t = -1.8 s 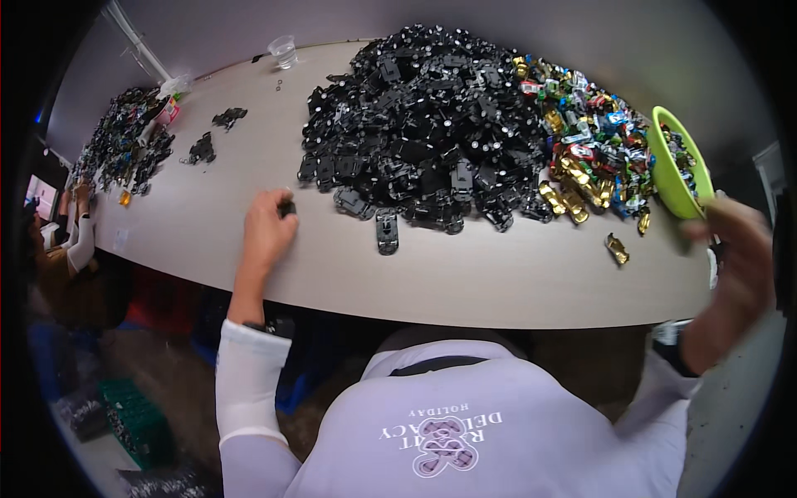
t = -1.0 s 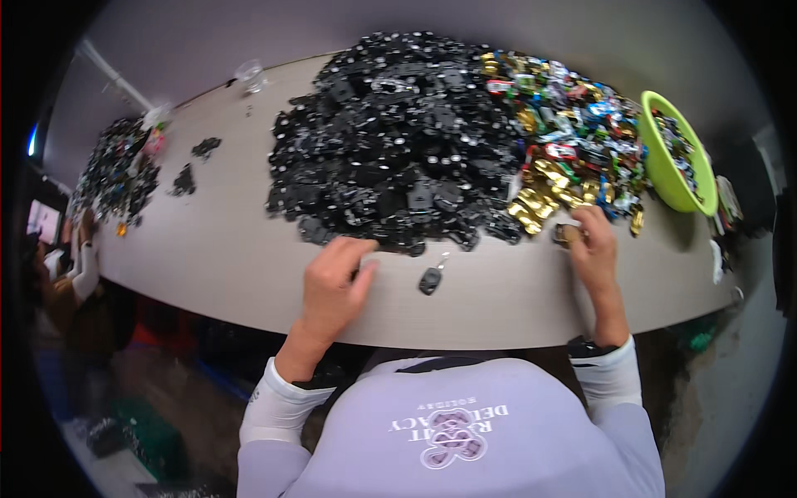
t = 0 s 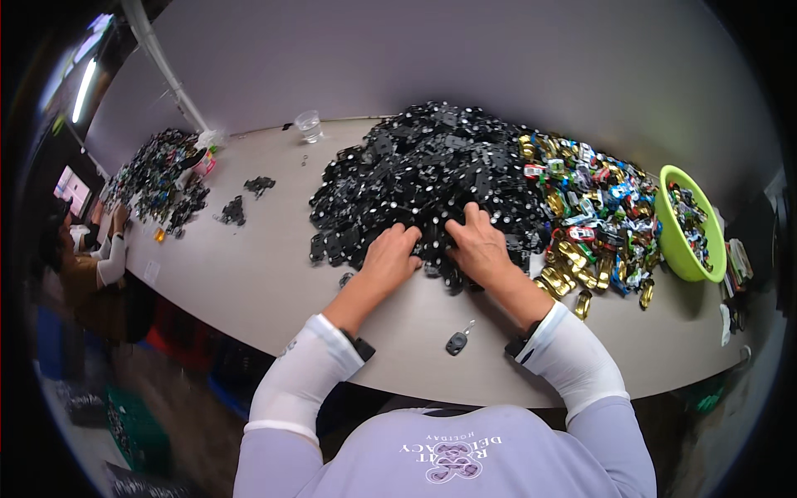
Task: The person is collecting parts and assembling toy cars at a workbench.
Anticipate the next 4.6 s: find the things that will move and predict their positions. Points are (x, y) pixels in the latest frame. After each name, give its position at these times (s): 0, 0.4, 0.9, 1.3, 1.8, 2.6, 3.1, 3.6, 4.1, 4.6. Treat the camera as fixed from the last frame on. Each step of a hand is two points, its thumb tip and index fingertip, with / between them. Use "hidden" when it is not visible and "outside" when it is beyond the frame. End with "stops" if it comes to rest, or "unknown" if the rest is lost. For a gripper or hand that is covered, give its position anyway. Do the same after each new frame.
red, white and gold toy car shell: hidden hidden hidden hidden hidden (536, 293) (508, 263) (491, 250) (474, 238) (474, 238)
heap of black toy car chassis: (426, 187) (422, 180) (429, 175) (422, 173) (422, 180) (439, 177) (424, 179) (443, 171) (439, 161) (435, 164)
left hand: (418, 262)/(417, 239) (410, 230)/(410, 209) (411, 189)/(409, 175) (357, 282)/(342, 227) (392, 218)/(363, 178) (445, 291)/(446, 271) (417, 258)/(403, 229) (403, 238)/(380, 186) (412, 222)/(390, 173) (386, 203)/(342, 171)
right hand: (455, 250)/(455, 232) (439, 235)/(439, 217) (449, 251)/(443, 231) (496, 284)/(493, 258) (481, 288)/(484, 257) (541, 302)/(542, 289) (509, 282)/(514, 266) (464, 257)/(460, 250) (497, 274)/(492, 254) (568, 333)/(568, 323)

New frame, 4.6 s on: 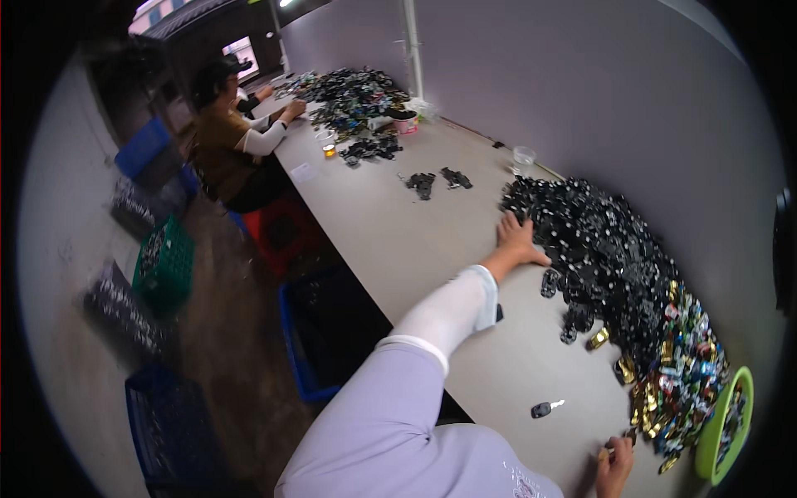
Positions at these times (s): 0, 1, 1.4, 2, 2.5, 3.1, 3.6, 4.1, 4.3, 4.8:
black-headed key: (542, 410) (554, 411) stops
white, green and gold toy car shell: (626, 438) (627, 434) (601, 407) (604, 404) (597, 410) (618, 407) (602, 399) (608, 395) (603, 383) (609, 395)
black toy car chassis: hidden hidden hidden (563, 313) (580, 398) (588, 387) (587, 383) (594, 371) (600, 377) (594, 386)
left hand: (545, 263)/(525, 212) (542, 414)/(557, 407) (576, 384)/(581, 371) (564, 317)/(563, 311) (583, 389)/(590, 387) (588, 384)/(594, 377) (589, 383)/(596, 376) (590, 377)/(597, 363) (596, 382)/(604, 371) (594, 382)/(606, 367)
right hand: (604, 450)/(610, 443) (634, 434)/(641, 427) (609, 411)/(614, 405) (600, 411)/(609, 398) (592, 420)/(596, 401) (604, 416)/(619, 401) (594, 410)/(607, 397) (599, 398)/(613, 389) (593, 393)/(605, 384) (606, 398)/(616, 386)

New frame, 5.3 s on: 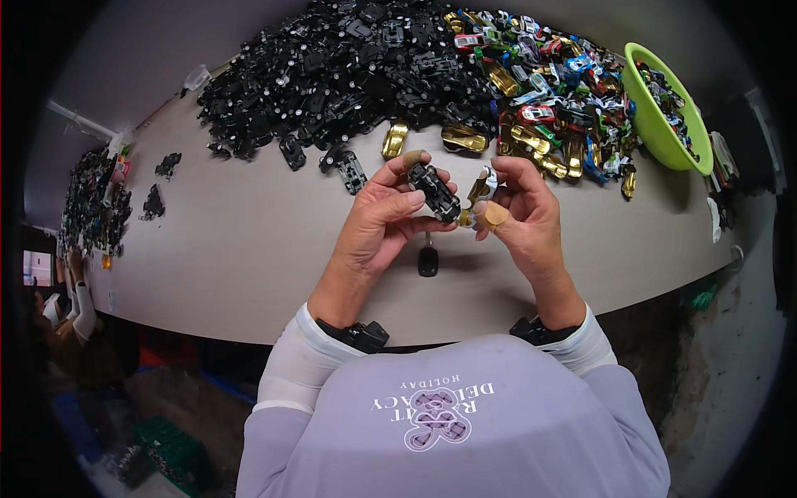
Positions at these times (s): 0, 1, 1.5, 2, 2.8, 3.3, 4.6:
white, green and gold toy car shell: (479, 194) (468, 199) (457, 208) (457, 215) (502, 247) (530, 260) (429, 248)
black toy car chassis: (435, 192) (446, 208) (447, 212) (450, 221) (496, 245) (527, 262) (417, 251)
left hand: (424, 194)/(429, 157) (441, 215)/(445, 173) (447, 220)/(451, 181) (444, 226)/(456, 203) (510, 230)/(517, 189) (517, 266)/(524, 228) (416, 244)/(428, 211)
right hand: (478, 208)/(489, 165) (465, 220)/(477, 181) (460, 226)/(462, 195) (470, 221)/(467, 204) (521, 229)/(522, 220) (542, 270)/(549, 261) (470, 254)/(453, 224)

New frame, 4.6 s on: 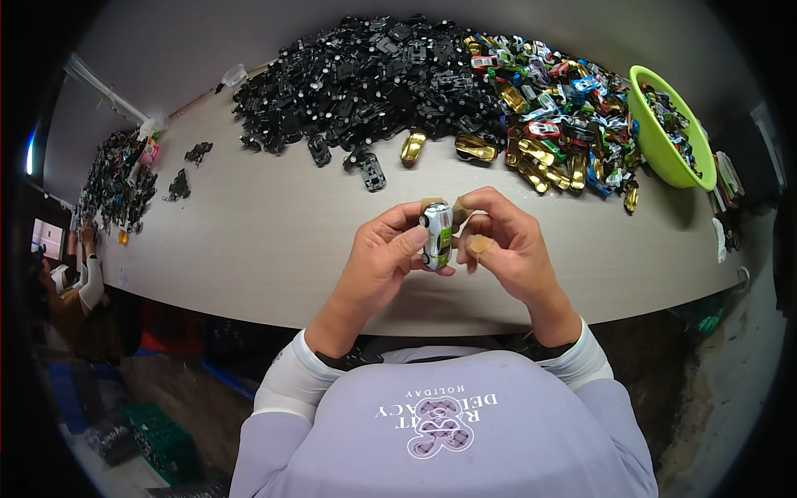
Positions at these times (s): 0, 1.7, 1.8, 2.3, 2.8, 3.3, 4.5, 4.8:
black-headed key: (435, 258) (435, 258) (435, 258) (435, 258) (435, 258) hidden (448, 240) (424, 236)
white, green and gold toy car shell: (437, 234) (439, 229) (440, 229) (438, 237) (422, 218) (428, 246) (347, 257) (325, 257)
black toy car chassis: (426, 237) (436, 231) (435, 232) (435, 239) (421, 218) (427, 246) (347, 257) (325, 257)
left hand: (425, 228)/(438, 202) (447, 245)/(444, 215) (447, 245)/(444, 215) (447, 255)/(446, 222) (420, 221)/(418, 195) (427, 251)/(430, 208) (343, 253)/(346, 230) (315, 251)/(319, 234)
right hand: (473, 243)/(459, 212) (467, 230)/(462, 213) (468, 230)/(461, 215) (461, 234)/(457, 227) (440, 243)/(440, 241) (443, 232)/(441, 232) (443, 244)/(444, 226) (442, 244)/(429, 228)

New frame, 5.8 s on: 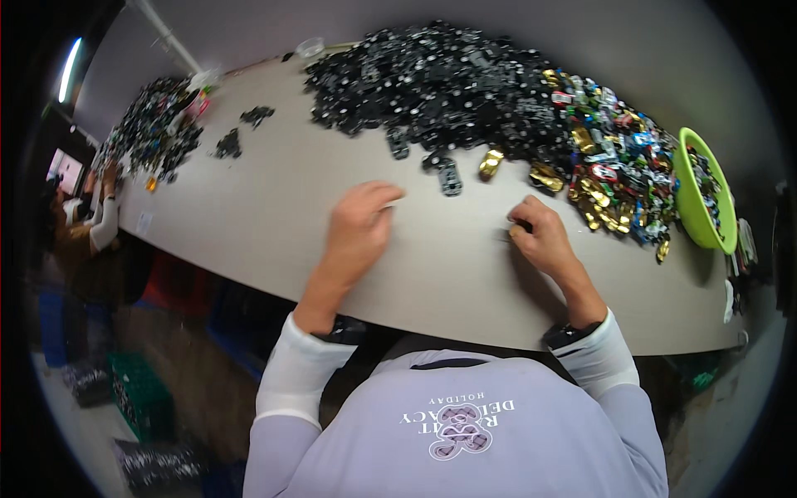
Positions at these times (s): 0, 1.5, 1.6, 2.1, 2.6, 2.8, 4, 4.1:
black-headed key: (521, 225) (535, 238) (549, 231) hidden hidden hidden (549, 239) (548, 240)
red, white and gold toy car shell: (491, 163) (518, 227) (533, 226) (524, 230) (526, 235) (545, 222) (534, 224) (529, 224)
black toy car chassis: (450, 178) (481, 224) (488, 221) (498, 210) (497, 224) (499, 217) (512, 228) (515, 226)
left hand: (381, 208)/(392, 191) (480, 205)/(489, 202) (483, 204)/(490, 195) (480, 203)/(481, 200) (496, 223)/(493, 212) (495, 218)/(498, 189) (510, 234)/(512, 202) (512, 231)/(515, 201)
right hand: (518, 226)/(512, 216) (523, 246)/(519, 224) (527, 240)/(526, 216) (520, 240)/(514, 217) (522, 246)/(518, 219) (543, 230)/(541, 198) (525, 248)/(533, 213) (524, 248)/(531, 213)

